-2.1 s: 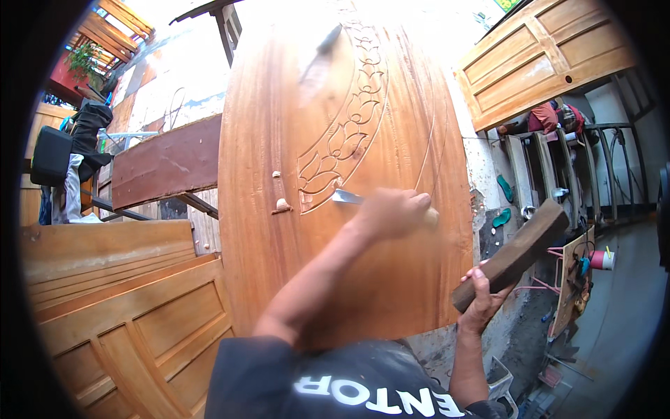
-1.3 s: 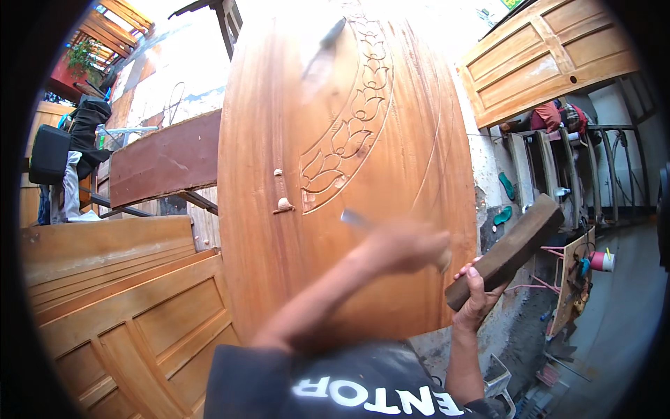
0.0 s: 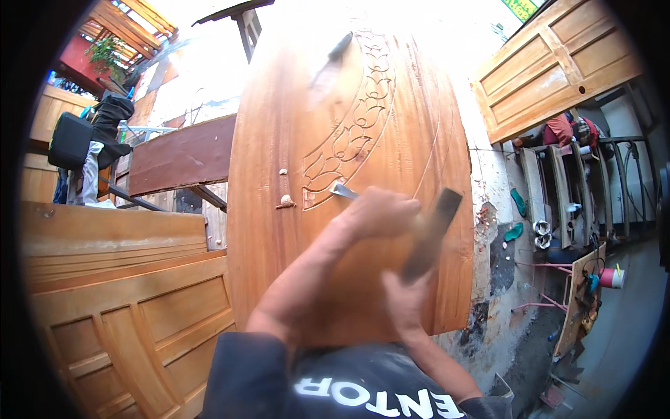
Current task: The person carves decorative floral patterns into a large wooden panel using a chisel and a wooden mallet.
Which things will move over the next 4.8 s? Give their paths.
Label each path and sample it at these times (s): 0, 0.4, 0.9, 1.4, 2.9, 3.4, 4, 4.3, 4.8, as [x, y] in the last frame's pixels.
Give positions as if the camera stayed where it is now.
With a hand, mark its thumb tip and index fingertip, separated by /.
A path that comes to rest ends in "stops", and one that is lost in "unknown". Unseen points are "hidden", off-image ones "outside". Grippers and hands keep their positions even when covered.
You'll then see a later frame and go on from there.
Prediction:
flat chisel with wooden handle: [377, 207] [372, 205] [375, 209] [374, 209] [366, 217] [368, 230] [364, 223] [364, 222] [344, 224]
dark wooden block mallet: [431, 237] [428, 238] [445, 279] [422, 252] [420, 255] [436, 286] [445, 288] [430, 276] [402, 262]
left hand: [407, 220]/[401, 213] [403, 221]/[397, 214] [408, 229]/[403, 222] [402, 226]/[397, 221] [391, 235]/[388, 226] [395, 246]/[392, 244] [390, 244]/[387, 236] [387, 243]/[386, 237] [384, 237]/[373, 234]
right hand: [401, 269]/[445, 251] [387, 276]/[434, 252] [398, 301]/[439, 286] [381, 282]/[431, 270] [377, 284]/[405, 269] [390, 305]/[428, 291] [394, 302]/[417, 293] [381, 300]/[410, 288] [358, 298]/[410, 278]

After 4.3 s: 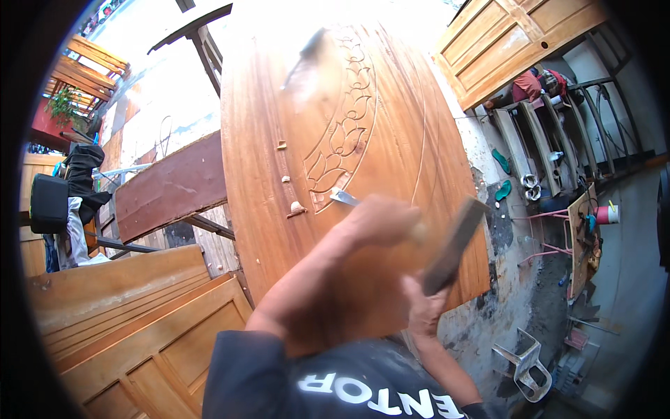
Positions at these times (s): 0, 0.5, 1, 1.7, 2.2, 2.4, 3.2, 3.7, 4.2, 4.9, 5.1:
flat chisel with wooden handle: [377, 213] [362, 218] [373, 224] [368, 223] [351, 226] [361, 242] [363, 234] [359, 230] [352, 230] [345, 242] [333, 236]
dark wooden block mallet: [451, 249] [421, 243] [490, 282] [439, 271] [406, 271] [426, 290] [416, 279] [433, 287] [401, 275] [413, 335] [359, 296]
left hand: [404, 228]/[402, 223] [403, 222]/[393, 222] [402, 239]/[400, 234] [392, 247]/[391, 238] [381, 247]/[377, 241] [385, 264]/[384, 260] [389, 261]/[388, 254] [382, 257]/[382, 248] [372, 260]/[374, 252] [364, 275]/[362, 265] [357, 271]/[353, 262]
right hand: [412, 283]/[435, 266] [388, 287]/[432, 256] [456, 298]/[470, 287] [389, 294]/[425, 278] [357, 297]/[412, 280] [372, 313]/[426, 296] [373, 296]/[407, 290] [373, 305]/[403, 294] [350, 295]/[391, 285] [371, 327]/[406, 314] [367, 303]/[390, 288]

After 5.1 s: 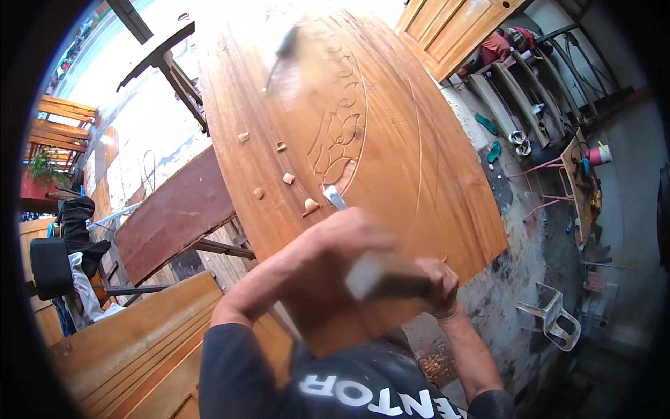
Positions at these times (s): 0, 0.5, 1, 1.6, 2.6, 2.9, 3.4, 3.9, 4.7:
flat chisel with wooden handle: [353, 226] [344, 232] [305, 194] [398, 174] [381, 124] [371, 124] [370, 126] [366, 132] [376, 148]
dark wooden block mallet: [393, 280] [388, 333] [465, 232] [474, 172] [427, 79] [405, 83] [417, 61] [389, 81] [412, 100]
left hand: [385, 256]/[379, 248] [357, 262]/[361, 253] [329, 204]/[302, 171] [433, 156]/[417, 137] [409, 94]/[385, 76] [392, 90]/[366, 77] [394, 97]/[367, 84] [385, 101]/[358, 88] [412, 123]/[393, 100]
right hand: [401, 285]/[422, 264] [392, 293]/[405, 281] [442, 273]/[452, 236] [467, 206]/[468, 188] [438, 105]/[438, 77] [419, 108]/[410, 78] [414, 86]/[410, 59] [411, 104]/[394, 71] [428, 132]/[418, 97]

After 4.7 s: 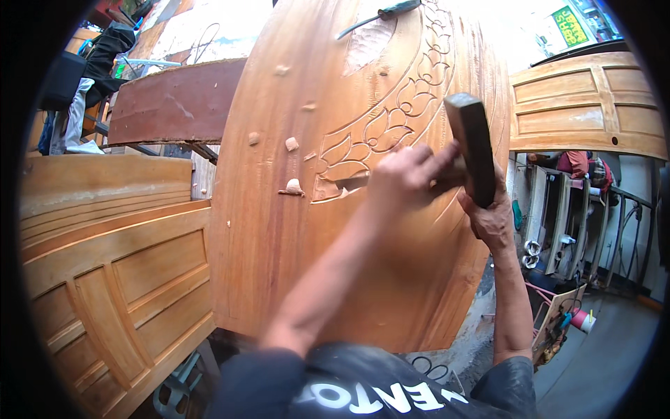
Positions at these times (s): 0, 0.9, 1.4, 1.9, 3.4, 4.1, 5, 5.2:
flat chisel with wooden handle: [400, 177] [403, 159] [396, 163] [390, 168] [285, 261] [267, 241] [263, 268] [257, 268]
dark wooden block mallet: [474, 154] [510, 146] [477, 142] [466, 155] [516, 253] [498, 226] [507, 206] [523, 188]
left hand: [456, 180]/[456, 143] [456, 154]/[443, 118] [448, 154]/[432, 119] [444, 165]/[430, 130] [325, 239]/[309, 213] [297, 215]/[268, 200] [273, 233]/[244, 234] [264, 231]/[233, 233]
right hand: [464, 197]/[482, 157] [481, 169]/[500, 143] [467, 174]/[486, 136] [455, 196]/[475, 152] [465, 257]/[471, 255] [460, 265]/[462, 263] [500, 245]/[502, 227] [512, 229]/[514, 209]

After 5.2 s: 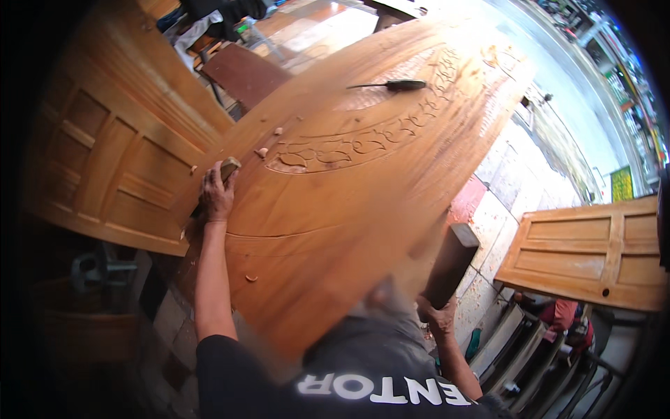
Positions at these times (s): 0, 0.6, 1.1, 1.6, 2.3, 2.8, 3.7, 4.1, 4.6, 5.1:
flat chisel with wooden handle: [216, 189] [271, 142] [289, 128] [296, 129] [304, 129] [290, 126] [300, 118] [312, 122] [314, 126] [270, 127]
dark wooden block mallet: [447, 269] [455, 188] [399, 40] [327, 47] [340, 48] [341, 57] [335, 66] [368, 43] [323, 89] [401, 80]
left hand: [235, 172]/[220, 160] [252, 108]/[257, 114] [278, 96]/[284, 101] [290, 98]/[295, 108] [305, 100]/[309, 105] [288, 97]/[293, 100] [298, 89]/[303, 91] [316, 93]/[315, 98] [320, 98]/[321, 99] [267, 103]/[259, 105]
right hand: [416, 301]/[429, 286] [449, 227]/[450, 210] [388, 78]/[395, 66] [319, 61]/[318, 46] [340, 64]/[337, 41] [346, 81]/[345, 49] [361, 97]/[349, 61] [355, 56]/[357, 36] [363, 102]/[334, 77] [399, 100]/[405, 88]

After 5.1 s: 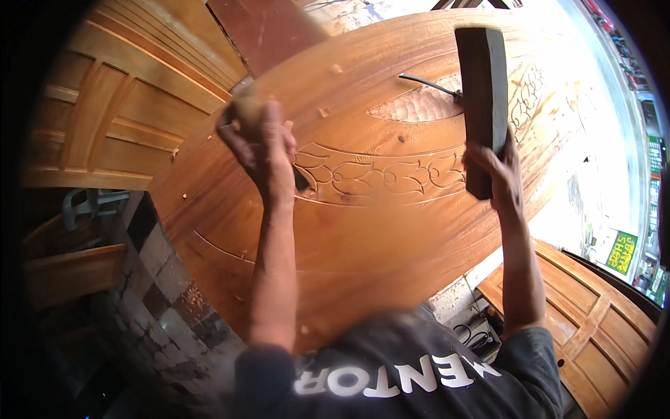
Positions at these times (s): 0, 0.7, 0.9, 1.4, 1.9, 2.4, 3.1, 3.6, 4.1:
flat chisel with wooden handle: [271, 141] [392, 247] [381, 250] [369, 253] [364, 249] [360, 228] [368, 256] [363, 249] [362, 239]
dark wooden block mallet: [484, 110] [481, 306] [457, 329] [374, 317] [362, 348] [361, 287] [383, 368] [362, 315] [365, 295]
left hand: [269, 104]/[259, 96] [420, 285]/[440, 279] [405, 274]/[411, 275] [382, 274]/[381, 274] [373, 274]/[373, 273] [372, 259]/[370, 256] [384, 284]/[379, 283] [379, 277]/[373, 275] [381, 268]/[376, 265]
right hand: [473, 148]/[482, 117] [437, 327]/[463, 312] [412, 343]/[426, 337] [400, 314]/[417, 317] [393, 325]/[401, 331] [399, 296]/[400, 290] [388, 330]/[409, 337] [395, 311]/[402, 311] [398, 299]/[408, 296]

